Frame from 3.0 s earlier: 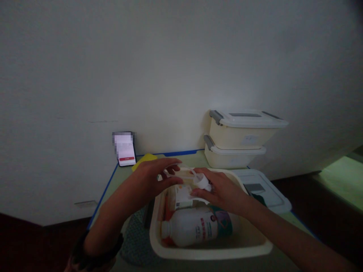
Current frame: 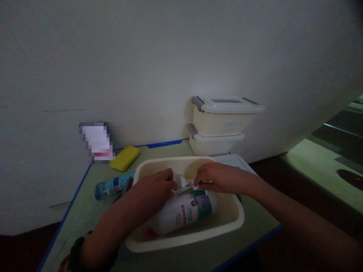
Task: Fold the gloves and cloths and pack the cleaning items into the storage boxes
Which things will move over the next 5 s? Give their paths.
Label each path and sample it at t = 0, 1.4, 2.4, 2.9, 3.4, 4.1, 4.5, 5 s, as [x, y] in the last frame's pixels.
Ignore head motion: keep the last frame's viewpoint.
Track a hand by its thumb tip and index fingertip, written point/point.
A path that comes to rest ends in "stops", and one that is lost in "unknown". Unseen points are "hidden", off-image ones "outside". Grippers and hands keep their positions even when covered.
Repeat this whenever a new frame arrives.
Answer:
yellow and green sponge: hidden [228, 156] [140, 152] stops
cream storage box with bottles: [184, 206] [168, 203] [172, 209] stops
white lid with grey handle: [234, 165] [234, 165] [234, 165] [234, 165] [236, 176] [251, 183] [261, 166] [183, 192]
left hand: [170, 191]/[175, 197] [147, 167]/[156, 168] [135, 157]/[141, 146] [139, 166]/[143, 158] [142, 156]/[146, 155] [144, 156]/[150, 153] [148, 158]/[153, 154] [131, 164]/[133, 128]
right hand: [198, 188]/[196, 191] [225, 164]/[220, 147] [193, 170]/[190, 163] [217, 164]/[210, 164] [221, 182]/[218, 173] [246, 180]/[241, 177] [256, 163]/[251, 159] [195, 168]/[180, 161]

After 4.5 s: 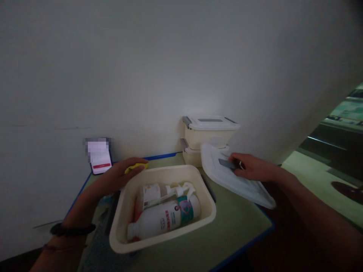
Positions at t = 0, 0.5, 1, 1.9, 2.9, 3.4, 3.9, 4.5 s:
cream storage box with bottles: [162, 210] [162, 210] [162, 210] [162, 210] [175, 212] stops
white lid with grey handle: [234, 172] [167, 180] [158, 153] [167, 199] [173, 195] stops
left hand: [144, 168]/[148, 165] [130, 171]/[134, 144] [128, 168]/[126, 173] [145, 176]/[150, 167] [129, 183]/[134, 171] [127, 181]/[133, 179] [130, 181]/[139, 174] [121, 186]/[131, 183]
right hand: [236, 172]/[232, 168] [181, 175]/[170, 169] [203, 146]/[188, 150] [190, 172]/[186, 165] [196, 167]/[190, 161] [199, 164]/[187, 161] [199, 165]/[189, 158] [200, 166]/[189, 172]

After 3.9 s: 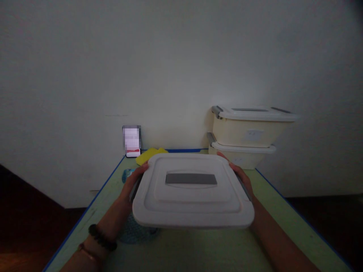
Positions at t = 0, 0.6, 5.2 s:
left hand: [151, 165]/[160, 161] [144, 169]/[152, 168] unknown
right hand: [228, 163]/[216, 153] [230, 164]/[215, 168] [218, 164]/[213, 160]

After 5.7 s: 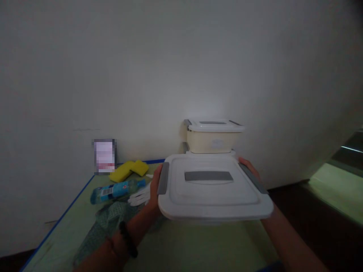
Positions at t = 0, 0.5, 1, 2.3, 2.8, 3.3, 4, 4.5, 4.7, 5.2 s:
cream storage box with bottles: [213, 204] [215, 208] [213, 214] [211, 207] stops
white lid with grey handle: [211, 184] [219, 183] [212, 186] [214, 190] [214, 190] [214, 190] [214, 190] [214, 190] [214, 190] [219, 197]
cream storage box with grey latches: [213, 141] [213, 141] [213, 141] [213, 136] [212, 138] [209, 140] [220, 110] [235, 123] [233, 125] [230, 129]
white lid with grey handle: [214, 125] [214, 125] [214, 125] [213, 120] [213, 122] [211, 124] [222, 85] [239, 89] [238, 89] [235, 94]
cream storage box with white lid: [210, 153] [210, 153] [210, 153] [210, 153] [210, 153] [209, 153] [220, 139] [232, 167] [229, 169] [226, 173]
right hand: [233, 159]/[228, 156] [245, 164]/[238, 171] [217, 174]/[214, 163] [225, 128]/[230, 122] [231, 129]/[238, 120] [228, 142]/[222, 144] [240, 121]/[234, 122] [267, 143]/[252, 141] [267, 149]/[255, 145] [273, 169]/[268, 154]

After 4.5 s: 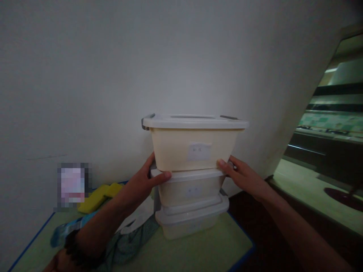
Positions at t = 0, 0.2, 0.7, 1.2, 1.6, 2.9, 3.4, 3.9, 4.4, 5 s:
cream storage box with bottles: [192, 223] [192, 223] [192, 221] [186, 192] [183, 181] [170, 175] stops
white lid with grey handle: [193, 209] [193, 209] [194, 210] [187, 182] [184, 173] [180, 171] stops
cream storage box with grey latches: [195, 147] [194, 147] [196, 148] [191, 135] [186, 132] [186, 131] [177, 123] [106, 183] [98, 208] [125, 220]
white lid with grey handle: [195, 121] [194, 120] [196, 121] [191, 117] [187, 116] [187, 117] [177, 103] [100, 154] [103, 173] [126, 201]
cream storage box with white lid: [190, 186] [189, 187] [193, 189] [189, 165] [185, 157] [185, 154] stops
left hand: [170, 173]/[163, 150] [174, 195]/[147, 158] [179, 209]/[168, 184] [179, 179]/[166, 159] [176, 171]/[165, 154] [163, 132]/[157, 127] [137, 118]/[147, 110] [15, 166]/[50, 152] [27, 171]/[62, 157] [88, 189]/[92, 181]
right hand: [218, 161]/[211, 158] [219, 165]/[214, 161] [227, 179]/[226, 166] [205, 167]/[205, 165] unknown

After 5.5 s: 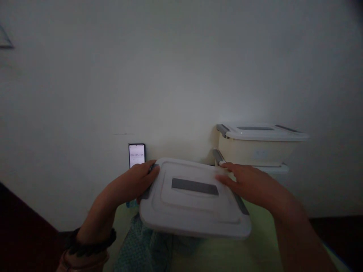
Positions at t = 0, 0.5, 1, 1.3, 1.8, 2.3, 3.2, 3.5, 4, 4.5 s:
cream storage box with grey latches: [194, 214] [196, 216] [193, 218] [188, 219] [185, 220] [185, 221] [187, 223] [189, 222] [192, 219] [188, 220]
white lid with grey handle: [195, 194] [196, 194] [195, 197] [189, 193] [186, 197] [186, 195] [186, 195] [189, 198] [191, 193] [207, 180]
left hand: [162, 167]/[162, 172] [160, 170]/[164, 176] [168, 168]/[171, 158] [163, 171]/[165, 162] [165, 166]/[164, 168] [167, 168]/[166, 170] [167, 168]/[168, 170] [169, 168]/[169, 170] [171, 165]/[172, 164] [167, 159]/[178, 154]
right hand: [216, 177]/[219, 174] [185, 187]/[196, 185] [208, 183]/[206, 176] [229, 184]/[229, 180] [222, 180]/[222, 187] [224, 179]/[220, 184] [195, 181]/[194, 182] [182, 184]/[193, 188] [182, 197]/[198, 187] [205, 172]/[214, 170]

